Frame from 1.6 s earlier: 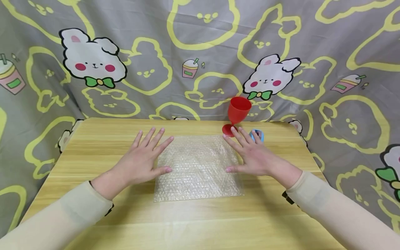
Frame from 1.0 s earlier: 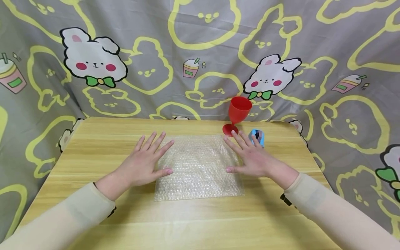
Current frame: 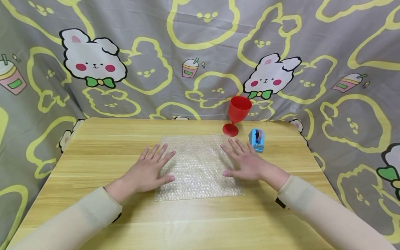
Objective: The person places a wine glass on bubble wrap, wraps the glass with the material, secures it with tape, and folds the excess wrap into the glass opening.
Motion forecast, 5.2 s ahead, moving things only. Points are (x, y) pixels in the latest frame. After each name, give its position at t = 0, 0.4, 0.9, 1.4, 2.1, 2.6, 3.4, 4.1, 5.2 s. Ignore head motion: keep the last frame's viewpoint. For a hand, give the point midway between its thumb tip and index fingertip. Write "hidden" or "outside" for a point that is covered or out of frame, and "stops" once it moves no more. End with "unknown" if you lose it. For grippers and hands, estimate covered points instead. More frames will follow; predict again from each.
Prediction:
left hand: (174, 165) (174, 168) (174, 173) (175, 176) (172, 174) (170, 172) (171, 181) (171, 174) (170, 173)

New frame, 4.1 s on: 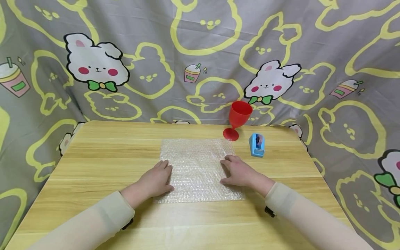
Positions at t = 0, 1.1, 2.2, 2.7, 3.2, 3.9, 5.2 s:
right hand: (221, 172) (220, 170) (222, 171) (223, 172) (225, 170) (228, 154) (242, 125)

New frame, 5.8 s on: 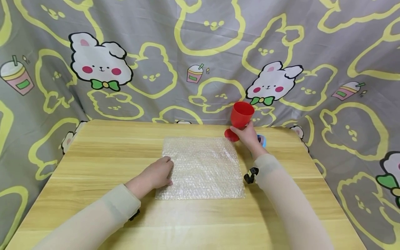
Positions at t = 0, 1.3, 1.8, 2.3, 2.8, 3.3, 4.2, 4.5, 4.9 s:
red plastic wine glass: (239, 120) (241, 118) (243, 117) (242, 115) (235, 117) (230, 121) (215, 129) (210, 132) (206, 135)
right hand: (239, 123) (239, 118) (240, 117) (239, 115) (231, 117) (226, 122) (211, 133) (206, 136) (201, 139)

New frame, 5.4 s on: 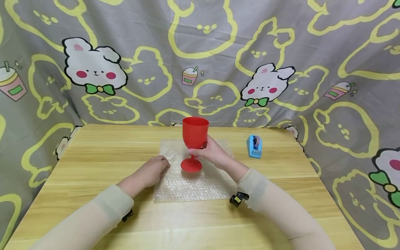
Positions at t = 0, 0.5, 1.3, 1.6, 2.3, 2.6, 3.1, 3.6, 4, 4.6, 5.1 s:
red plastic wine glass: (194, 140) (192, 143) (178, 152) (176, 152) (172, 156) (172, 157) stops
left hand: (164, 170) (165, 170) (163, 172) (163, 172) (163, 170) (162, 172) (162, 173) (162, 175) (161, 176) (159, 178) (155, 163)
right hand: (191, 144) (187, 148) (174, 160) (172, 160) (167, 166) (167, 168) (168, 169) (168, 170) stops

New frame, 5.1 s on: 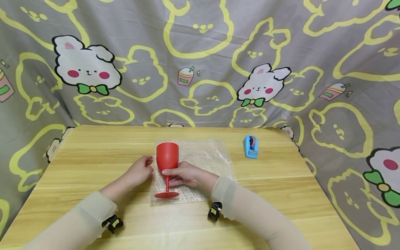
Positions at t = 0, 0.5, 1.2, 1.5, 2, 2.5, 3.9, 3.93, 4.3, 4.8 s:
clear bubble wrap sheet: (194, 188) (194, 188) (194, 188) (195, 186) (195, 181) (192, 175) stops
left hand: (151, 165) (159, 157) (162, 158) (162, 159) (163, 159) (162, 159) (161, 160) (161, 161) (162, 161) (163, 158)
right hand: (163, 174) (163, 174) (164, 176) (166, 176) (169, 172) (174, 165) (173, 160) stops

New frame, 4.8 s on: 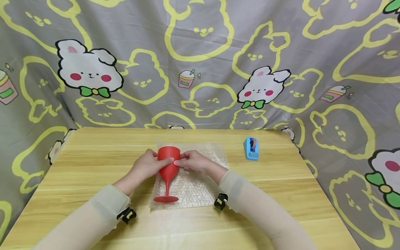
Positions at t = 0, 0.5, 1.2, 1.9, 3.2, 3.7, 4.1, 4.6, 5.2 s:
red plastic wine glass: (168, 167) (168, 167) (170, 166) (171, 165) (171, 166) (174, 166) (177, 166) (179, 166) (181, 166)
left hand: (164, 160) (164, 160) (164, 160) (162, 158) (165, 159) (168, 157) (169, 157) (173, 156) (175, 157)
right hand: (176, 162) (177, 161) (174, 163) (176, 159) (179, 158) (182, 157) (185, 158) stops

